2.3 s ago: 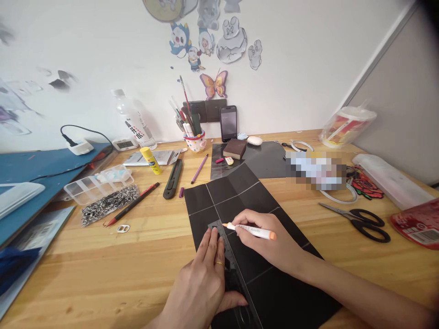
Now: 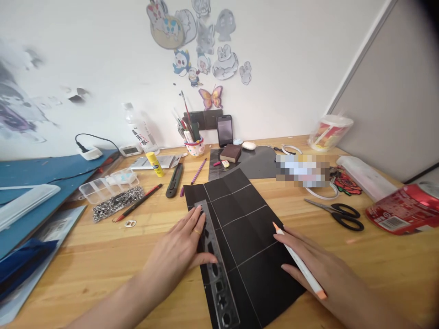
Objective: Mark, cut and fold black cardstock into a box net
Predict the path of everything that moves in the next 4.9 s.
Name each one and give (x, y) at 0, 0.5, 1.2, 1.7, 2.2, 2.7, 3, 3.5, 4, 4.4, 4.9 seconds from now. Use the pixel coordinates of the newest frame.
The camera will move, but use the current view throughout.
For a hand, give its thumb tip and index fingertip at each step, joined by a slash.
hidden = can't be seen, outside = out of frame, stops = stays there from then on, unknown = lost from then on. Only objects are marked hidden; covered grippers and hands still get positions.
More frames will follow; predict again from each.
black cardstock sheet with grid lines: (240, 242) (245, 240) (246, 229) stops
clear stencil ruler: (215, 265) (233, 217) (231, 202) (230, 197) stops
white marker with orange tip: (299, 261) (296, 258) (252, 180) (246, 171) (242, 174) stops
left hand: (218, 259)/(207, 214) (237, 220)/(227, 191) (237, 215)/(226, 185) stops
right hand: (291, 261)/(276, 238) (295, 260)/(277, 240) (243, 178)/(237, 176) (235, 167)/(230, 171) (233, 173)/(232, 174) stops

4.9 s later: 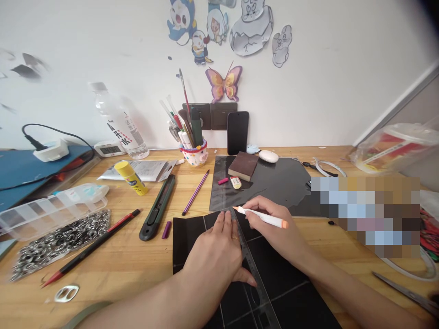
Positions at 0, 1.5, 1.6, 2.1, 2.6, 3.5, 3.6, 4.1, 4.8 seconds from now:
clear stencil ruler: (243, 248) (255, 290) (259, 314) outside outside outside outside outside outside
white marker with orange tip: (261, 217) outside outside outside outside outside outside outside outside
left hand: (252, 282)/(236, 220) (255, 293)/(236, 229) (263, 327)/(241, 246) outside/(266, 305) outside/(263, 304) outside/(264, 305) outside/(263, 305) outside/(264, 305) outside/(264, 308)
right hand: (249, 212)/(244, 214) (330, 308)/(306, 289) (330, 313)/(306, 290) outside/(318, 316) outside outside outside outside outside

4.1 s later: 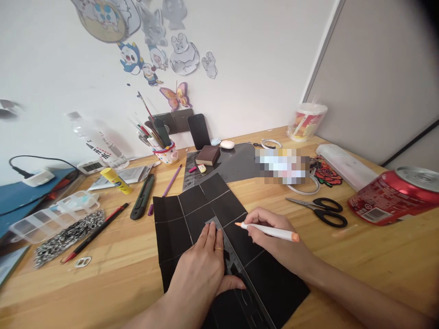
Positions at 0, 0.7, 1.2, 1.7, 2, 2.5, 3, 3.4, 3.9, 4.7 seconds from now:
white marker with orange tip: (268, 231) (262, 228) (248, 221) (248, 222) (248, 222) (246, 223) stops
right hand: (251, 227)/(247, 231) (245, 225)/(241, 227) (234, 221)/(232, 225) (235, 222)/(232, 225) (235, 222)/(232, 226) (234, 223)/(231, 226) (234, 222)/(230, 226) (234, 222)/(230, 225) (233, 220)/(229, 224) (232, 220)/(227, 224)

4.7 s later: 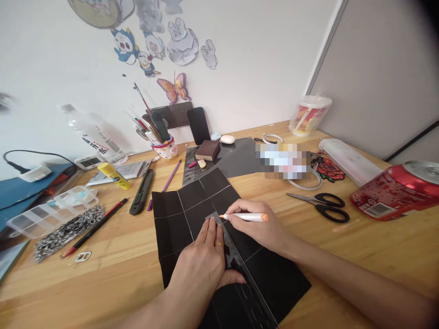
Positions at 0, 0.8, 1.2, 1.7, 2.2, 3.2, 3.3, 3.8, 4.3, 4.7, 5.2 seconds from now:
black cardstock sheet with grid lines: (224, 243) (224, 243) (224, 243) (224, 243) (224, 243) (224, 243) (224, 241) (252, 228) (249, 215) stops
clear stencil ruler: (237, 260) (238, 266) (238, 266) (239, 266) (238, 266) (176, 202) stops
white marker with orange tip: (245, 217) (288, 279) (297, 272) (267, 251) outside (311, 257) (310, 253) (324, 215) (282, 177) (265, 126) (213, 126)
left hand: (237, 276)/(219, 227) (237, 273)/(218, 225) (237, 274)/(219, 225) (237, 275)/(219, 227) (238, 274)/(220, 227) (124, 208)/(106, 185) (124, 211)/(117, 193) (171, 196)/(187, 186) (196, 148)/(201, 138) (198, 138)/(197, 131) (200, 137)/(197, 134)
right hand: (232, 216)/(227, 220) (263, 277)/(260, 285) (269, 264)/(265, 267) (251, 252)/(249, 257) (295, 317)/outside (286, 251)/(278, 237) (285, 248)/(276, 234) (300, 212)/(291, 199) (268, 173)/(263, 169) (246, 123)/(243, 125) (205, 126)/(207, 122)

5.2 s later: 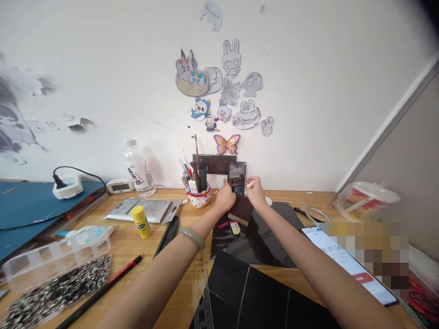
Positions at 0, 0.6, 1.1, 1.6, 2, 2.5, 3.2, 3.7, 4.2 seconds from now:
black cardstock sheet with grid lines: (264, 300) (264, 300) (264, 300) (264, 300) (280, 311) (266, 321) (283, 315) (277, 292) (276, 295)
white marker with orange tip: (251, 185) (250, 188) (248, 190) (265, 188) (379, 313) outside outside outside outside

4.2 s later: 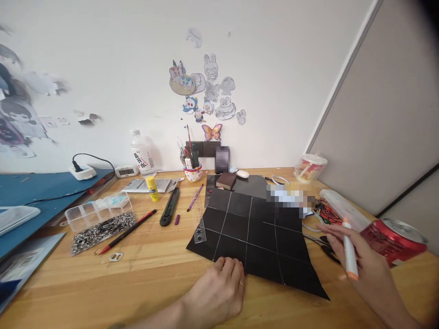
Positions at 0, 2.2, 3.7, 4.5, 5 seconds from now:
black cardstock sheet with grid lines: (254, 236) (238, 268) (235, 264) stops
clear stencil ruler: (199, 226) (199, 226) (239, 270) (236, 266) (235, 267)
white marker with orange tip: (349, 249) (285, 240) (264, 243) (263, 245) (264, 246)
left hand: (238, 281)/(242, 273) (216, 318)/(234, 307) (229, 276)/(236, 263) (234, 280)/(228, 243) (239, 288)/(226, 243)
right hand: (329, 240)/(324, 229) (279, 244)/(271, 242) (266, 244)/(258, 244) (266, 246)/(259, 249) (267, 248)/(259, 249)

